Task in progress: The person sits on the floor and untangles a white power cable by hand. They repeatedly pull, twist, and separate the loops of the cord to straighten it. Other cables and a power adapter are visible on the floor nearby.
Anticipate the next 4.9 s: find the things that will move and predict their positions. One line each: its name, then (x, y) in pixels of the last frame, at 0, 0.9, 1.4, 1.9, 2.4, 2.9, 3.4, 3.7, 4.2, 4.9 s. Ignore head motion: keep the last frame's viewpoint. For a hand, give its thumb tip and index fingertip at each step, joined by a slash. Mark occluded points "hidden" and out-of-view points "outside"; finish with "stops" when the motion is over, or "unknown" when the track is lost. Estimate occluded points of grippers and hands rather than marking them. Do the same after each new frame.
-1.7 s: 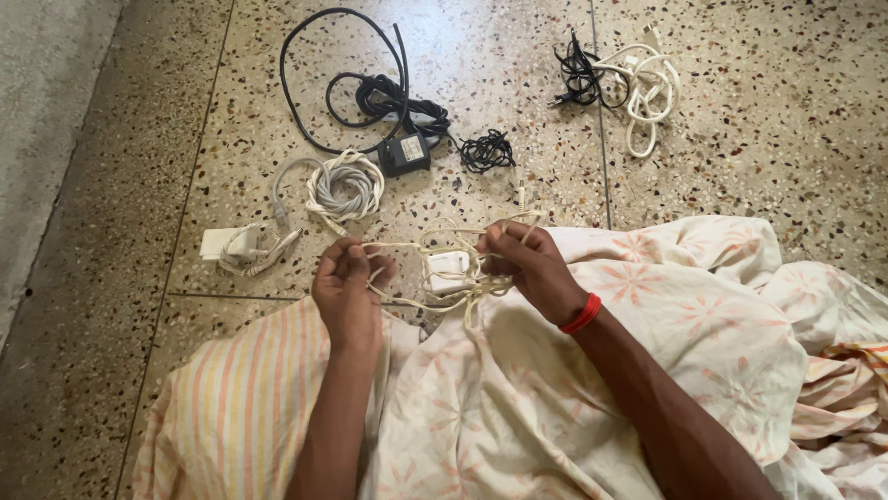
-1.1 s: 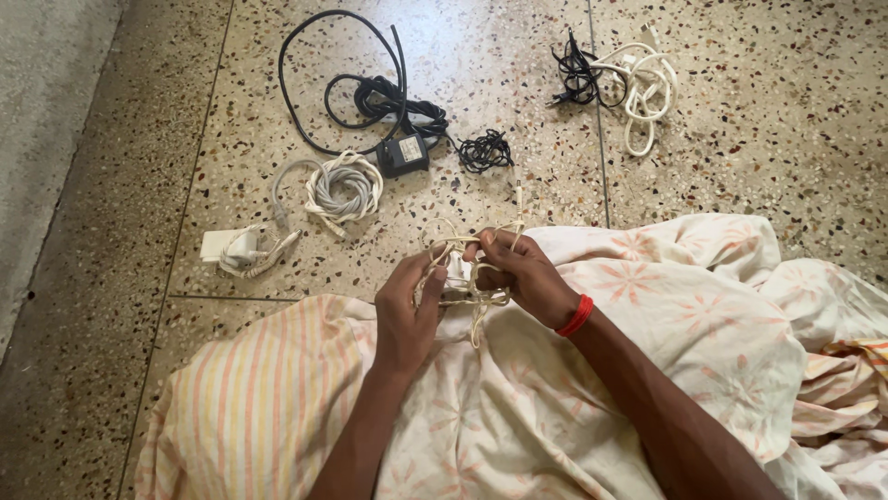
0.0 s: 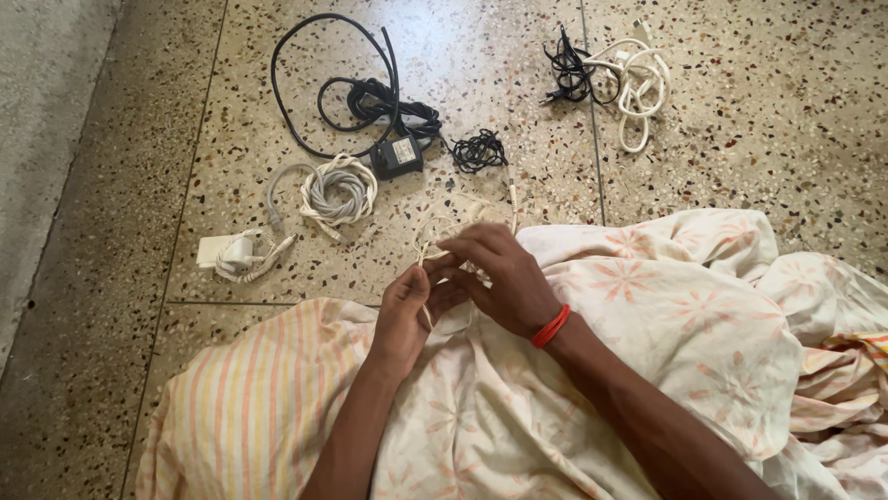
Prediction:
tangled white cable with plug adapter: (447, 261) (449, 277) (453, 279) (444, 271) (443, 284) (447, 279) (462, 279) (465, 272) (465, 266) (461, 276)
left hand: (416, 269)/(450, 260) (417, 265)/(420, 264) (427, 276)/(431, 280) (424, 269)/(439, 284) (415, 267)/(438, 268) (382, 256)/(401, 236) (413, 265)/(431, 237) (477, 306)/(473, 267) (474, 287)/(446, 238) (458, 283)/(440, 269)
right hand: (451, 273)/(447, 246) (481, 236)/(467, 253) (469, 245)/(470, 229) (446, 297)/(466, 279) (448, 276)/(450, 268) (508, 224)/(501, 248) (490, 231)/(485, 242) (488, 240)/(511, 268) (533, 212)/(507, 240) (490, 242)/(483, 261)

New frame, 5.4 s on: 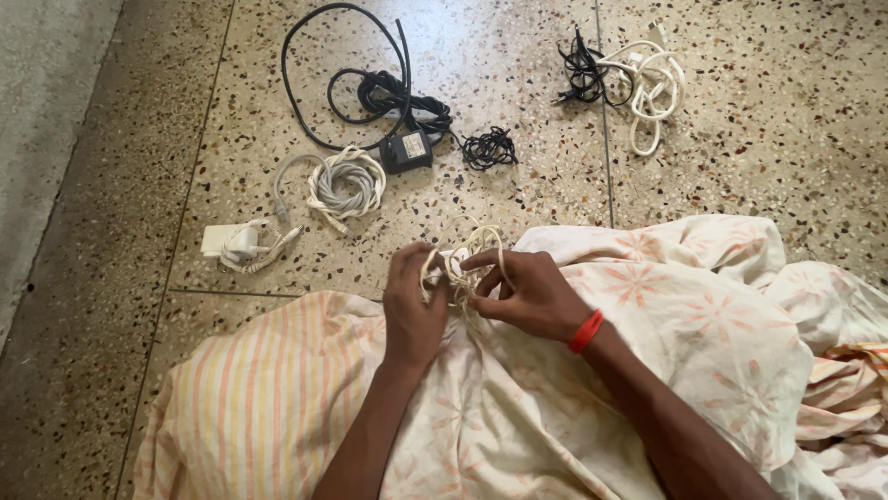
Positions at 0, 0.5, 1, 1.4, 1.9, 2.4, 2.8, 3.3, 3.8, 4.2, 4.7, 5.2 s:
tangled white cable with plug adapter: (458, 272) (460, 284) (476, 266) (448, 280) (447, 288) (456, 296) (445, 303) (450, 289) (446, 291) (453, 286) (446, 286) (452, 280)
left hand: (448, 272)/(440, 254) (386, 254)/(417, 243) (371, 255)/(405, 228) (335, 259)/(369, 267) (349, 259)/(392, 276) (402, 285)/(372, 265) (422, 287)/(419, 275) (421, 288)/(420, 265) (407, 292)/(411, 275) (420, 291)/(424, 288) (402, 278)/(406, 272) (396, 267)/(395, 270)
right hand: (475, 306)/(465, 267) (507, 285)/(489, 291) (587, 204)/(578, 210) (551, 215)/(532, 218) (467, 291)/(462, 240) (471, 306)/(472, 282) (458, 300)/(472, 295) (454, 280)/(455, 254) (461, 274)/(463, 271) (475, 273)/(481, 264) (466, 273)/(468, 269) (499, 223)/(509, 249)

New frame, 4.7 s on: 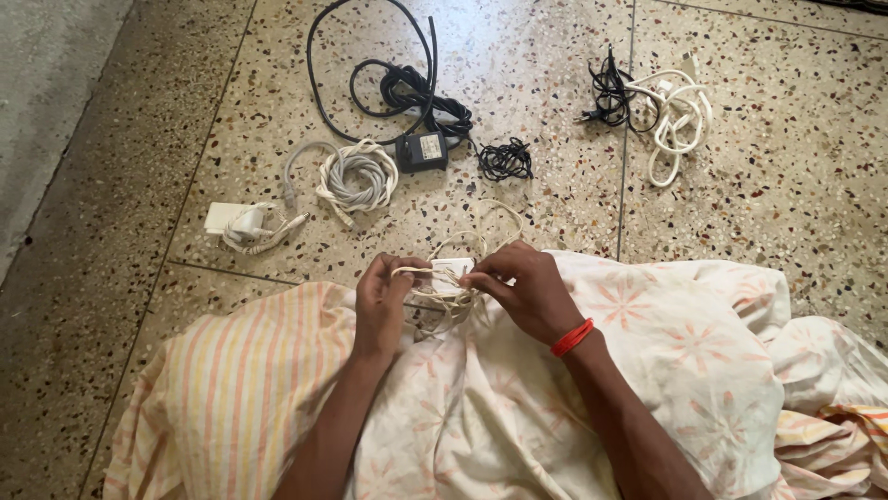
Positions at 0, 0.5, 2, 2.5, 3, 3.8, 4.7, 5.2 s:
tangled white cable with plug adapter: (448, 287) (455, 283) (446, 292) (465, 276) (464, 280) (457, 275) (457, 278) (451, 271)
left hand: (407, 275)/(412, 270) (402, 264)/(400, 266) (399, 293)/(399, 291) (405, 279)/(412, 270) (468, 314)/(462, 268) (419, 266)/(418, 261) (406, 257)/(408, 252) (424, 281)/(414, 258)
right hand: (470, 278)/(472, 274) (507, 234)/(514, 259) (465, 306)/(462, 286) (512, 233)/(506, 235) (475, 271)/(473, 260) (496, 247)/(496, 255) (522, 226)/(521, 222) (462, 292)/(488, 226)

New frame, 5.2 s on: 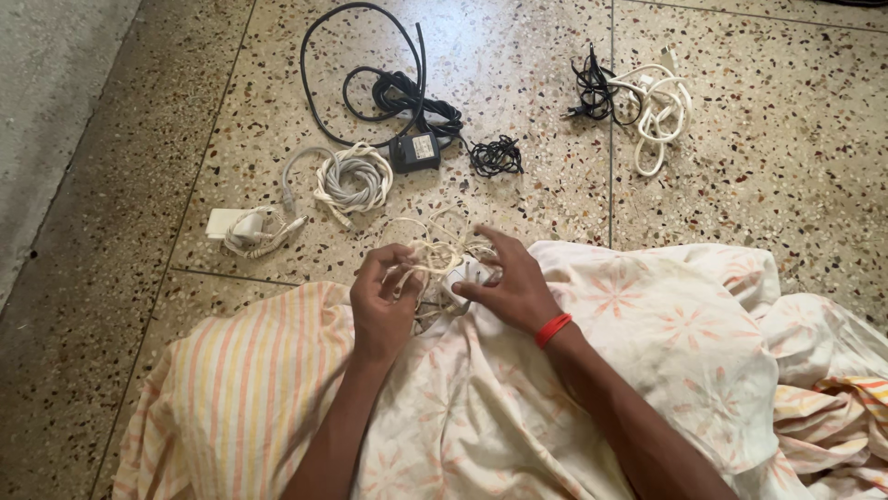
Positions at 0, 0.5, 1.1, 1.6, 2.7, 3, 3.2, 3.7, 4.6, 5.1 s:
tangled white cable with plug adapter: (445, 268) (447, 263) (465, 265) (456, 259) (469, 276) (475, 286) (471, 288) (477, 292) (451, 297) (452, 298)
left hand: (420, 278)/(408, 256) (444, 284)/(421, 249) (416, 268)/(413, 260) (437, 285)/(441, 268) (443, 300)/(430, 293) (435, 346)/(458, 339) (457, 352)/(470, 344) (467, 318)/(434, 341) (411, 270)/(418, 265) (446, 293)/(450, 285)
right hand: (457, 288)/(480, 222) (457, 266)/(458, 264) (487, 253)/(480, 243) (454, 288)/(452, 240) (513, 264)/(494, 259) (538, 241)/(536, 221) (493, 247)/(481, 219) (526, 209)/(519, 205) (492, 252)/(481, 248) (462, 289)/(446, 270)

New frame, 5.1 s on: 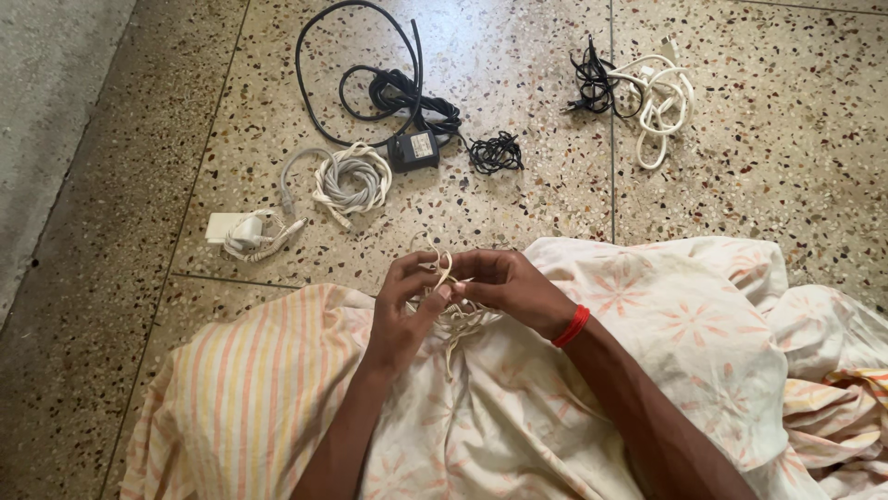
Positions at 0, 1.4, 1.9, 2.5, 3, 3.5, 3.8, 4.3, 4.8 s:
tangled white cable with plug adapter: (451, 297) (460, 290) (465, 291) (472, 297) (450, 287) (442, 273) (450, 282) (458, 288) (422, 289)
left hand: (444, 292)/(448, 285) (388, 274)/(353, 247) (422, 277)/(431, 273) (449, 314)/(423, 342) (441, 288)/(443, 279) (421, 283)/(415, 262) (429, 286)/(418, 267) (436, 290)/(444, 267) (397, 260)/(415, 263)
right hand: (461, 288)/(444, 269) (512, 247)/(494, 246) (511, 254)/(495, 219) (511, 271)/(498, 259) (489, 263)/(494, 262) (514, 244)/(512, 213) (465, 292)/(460, 270) (486, 273)/(463, 237) (510, 239)/(508, 224)

